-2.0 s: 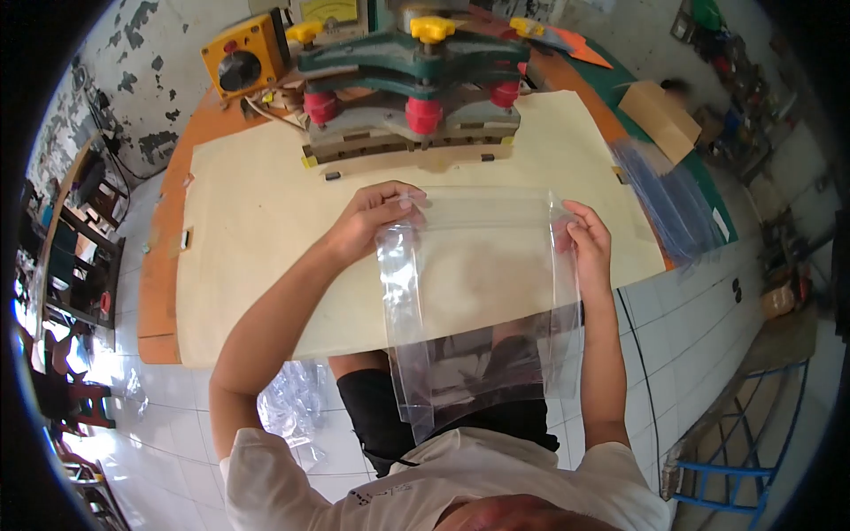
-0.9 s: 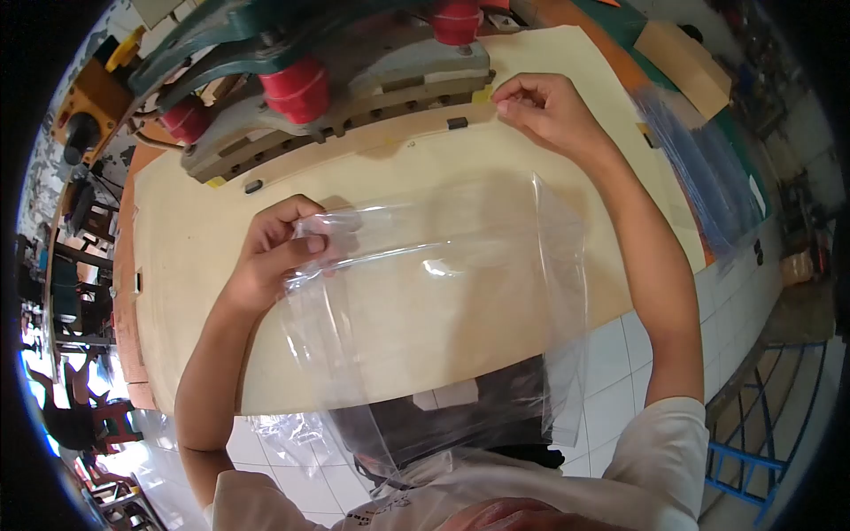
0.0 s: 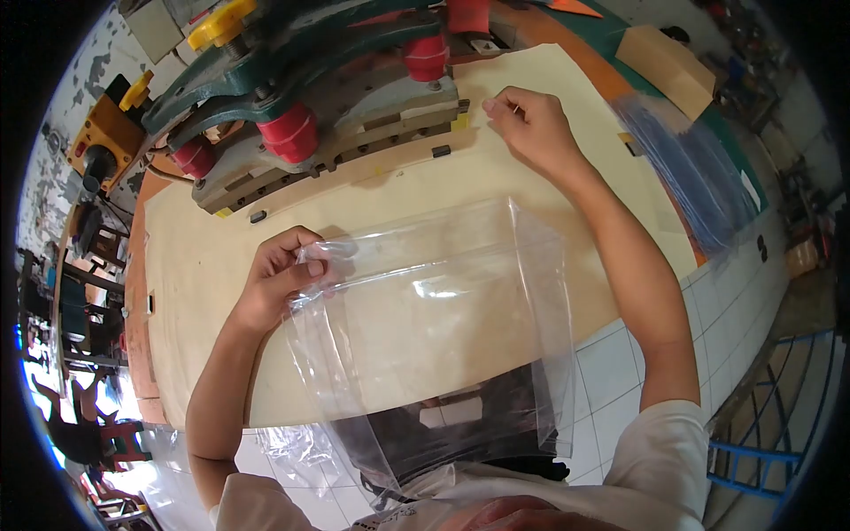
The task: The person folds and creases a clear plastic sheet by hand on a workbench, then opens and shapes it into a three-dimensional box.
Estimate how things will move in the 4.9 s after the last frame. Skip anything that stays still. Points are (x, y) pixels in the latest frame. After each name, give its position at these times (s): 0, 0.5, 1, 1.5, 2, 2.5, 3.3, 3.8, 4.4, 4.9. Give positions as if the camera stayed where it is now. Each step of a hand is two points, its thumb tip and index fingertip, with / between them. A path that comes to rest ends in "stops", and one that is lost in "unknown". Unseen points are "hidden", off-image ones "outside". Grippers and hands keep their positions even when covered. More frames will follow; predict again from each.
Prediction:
right hand: (491, 110)/(492, 112) (505, 105)/(505, 104) (463, 130)/(463, 127) (478, 124)/(477, 121) (473, 129)/(475, 124) (454, 130)/(461, 136) (455, 131)/(464, 136) (472, 129)/(472, 129) stops

